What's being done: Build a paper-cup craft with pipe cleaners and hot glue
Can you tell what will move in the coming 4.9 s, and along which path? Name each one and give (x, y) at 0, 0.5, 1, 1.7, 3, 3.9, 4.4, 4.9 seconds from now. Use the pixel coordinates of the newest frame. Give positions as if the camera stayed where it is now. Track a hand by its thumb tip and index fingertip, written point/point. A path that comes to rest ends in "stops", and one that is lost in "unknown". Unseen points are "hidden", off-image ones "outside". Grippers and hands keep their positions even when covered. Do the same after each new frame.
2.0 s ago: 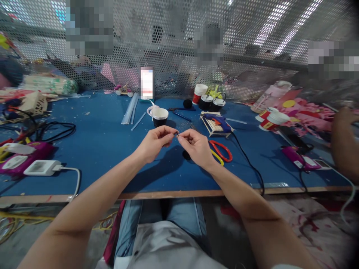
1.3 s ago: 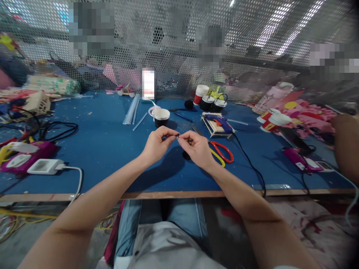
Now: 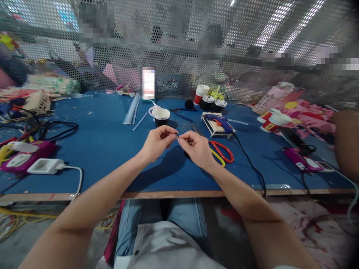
thin black pipe cleaner: (176, 134) (176, 134) (172, 130) (165, 140) (164, 138) (167, 123) (169, 124) (170, 125)
red and yellow scissors: (214, 149) (214, 149) (214, 149) (214, 149) (204, 147) (193, 154) (190, 150) (189, 150)
left hand: (177, 136)/(176, 134) (177, 136)/(177, 133) (175, 132)/(172, 130) (178, 132)/(174, 130) (173, 128)/(171, 126) (175, 123)/(175, 121) (174, 124)/(176, 123) (175, 124)/(177, 124)
right hand: (179, 140)/(179, 141) (179, 141)/(178, 142) (179, 139)/(179, 141) (180, 142)/(182, 144) (207, 145)/(197, 146) (197, 147)/(183, 152) (191, 144)/(179, 149) (187, 144)/(178, 148)

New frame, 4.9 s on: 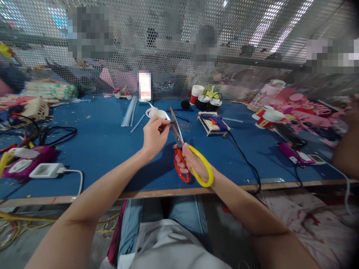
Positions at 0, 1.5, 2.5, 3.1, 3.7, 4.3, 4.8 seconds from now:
thin black pipe cleaner: (165, 126) (173, 140) (176, 136) (176, 136) (175, 137) (175, 136) (172, 135)
red and yellow scissors: (183, 149) (193, 146) stops
left hand: (170, 124)/(173, 125) (180, 138)/(178, 136) (176, 139)/(176, 136) (177, 138)/(175, 137) (175, 139)/(176, 138) (176, 138)/(175, 138) (175, 137)/(173, 136)
right hand: (183, 143)/(175, 148) (184, 138)/(184, 139) (178, 138)/(180, 139) (178, 137)/(179, 139) (178, 136)/(177, 140) (179, 134)/(178, 139) (193, 124)/(193, 126)

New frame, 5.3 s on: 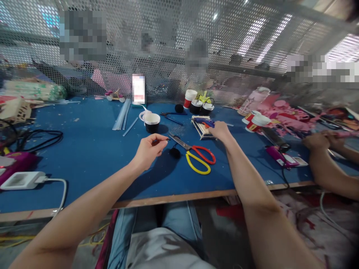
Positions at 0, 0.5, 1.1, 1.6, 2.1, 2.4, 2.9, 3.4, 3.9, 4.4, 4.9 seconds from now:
thin black pipe cleaner: (167, 140) (167, 137) (162, 133) stops
blue hot glue gun: (209, 124) (212, 117) (193, 138) (191, 140) (191, 140) (192, 140) stops
left hand: (169, 142)/(167, 141) (168, 141)/(166, 139) (163, 137)/(161, 135) stops
right hand: (209, 129)/(211, 128) (206, 125)/(207, 126) (186, 146)/(188, 147) (186, 148)/(184, 146) (187, 148)/(185, 144) (187, 148)/(186, 144) (187, 146)/(188, 145) (186, 146)/(188, 146) (187, 146)/(188, 144) (186, 147)/(189, 145) (187, 146)/(190, 149)

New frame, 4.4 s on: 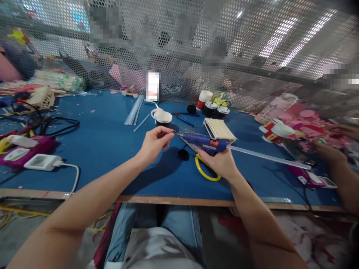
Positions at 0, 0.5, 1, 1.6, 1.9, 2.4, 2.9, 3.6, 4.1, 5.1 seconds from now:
thin black pipe cleaner: (174, 133) (174, 132) (175, 133) (176, 134) (175, 133) (177, 138) (178, 139) (181, 142) stops
blue hot glue gun: (206, 143) (209, 142) (207, 141) (210, 141) (212, 139) (222, 118) (221, 123) stops
left hand: (175, 135)/(173, 134) (175, 135)/(172, 134) (176, 136)/(173, 135) (176, 136)/(174, 136) (175, 136)/(173, 136) (179, 141)/(175, 140) (181, 143)/(177, 142) (184, 144)/(180, 144) stops
right hand: (198, 150)/(200, 148) (199, 149)/(202, 152) (200, 149)/(201, 151) (203, 149)/(202, 152) (205, 149)/(203, 150) (220, 120)/(224, 129) (219, 123)/(225, 124) (192, 135)/(182, 140) stops

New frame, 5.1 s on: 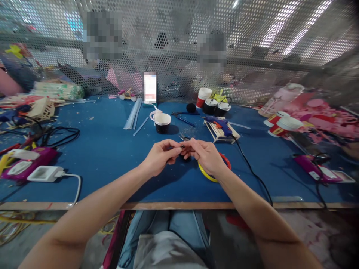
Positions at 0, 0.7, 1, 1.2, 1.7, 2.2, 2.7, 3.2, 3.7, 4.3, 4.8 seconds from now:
thin black pipe cleaner: (181, 146) (180, 146) (181, 145) (181, 145) (182, 146) (182, 144) (179, 143) (180, 142) (177, 141) stops
left hand: (184, 149)/(179, 149) (182, 147)/(177, 146) (183, 148)/(180, 155) (183, 148)/(181, 157) (184, 150)/(179, 151) (183, 146)/(180, 151) (179, 146)/(175, 146) (179, 144)/(179, 147) (177, 144)/(175, 145) (175, 142)/(172, 144) (175, 143)/(170, 144)
right hand: (191, 140)/(180, 144) (191, 139)/(182, 145) (192, 139)/(182, 145) (194, 139)/(183, 144) (193, 140)/(181, 144) (195, 138)/(183, 141) (193, 140)/(179, 140) (194, 138)/(180, 139) (191, 141)/(177, 137) stops

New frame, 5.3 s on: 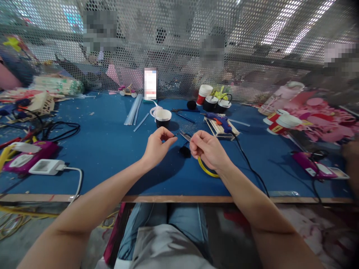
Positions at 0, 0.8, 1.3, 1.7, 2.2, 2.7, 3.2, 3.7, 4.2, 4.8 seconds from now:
thin black pipe cleaner: (175, 137) (179, 142) (182, 142) (182, 144) (182, 145) (183, 145) (182, 144) (181, 141) stops
left hand: (176, 138)/(171, 138) (179, 143)/(177, 143) (180, 145)/(181, 144) (179, 145)/(180, 147) (179, 146)/(180, 147) (179, 147)/(180, 148) (179, 145)/(180, 147) (179, 143)/(179, 145) stops
right hand: (194, 135)/(194, 142) (187, 142)/(184, 142) (185, 143)/(185, 145) (189, 136)/(187, 145) (186, 143)/(188, 148) (186, 140)/(191, 152) (191, 135)/(189, 147) (191, 135)/(184, 141) (191, 134)/(177, 142) (191, 133)/(177, 141)

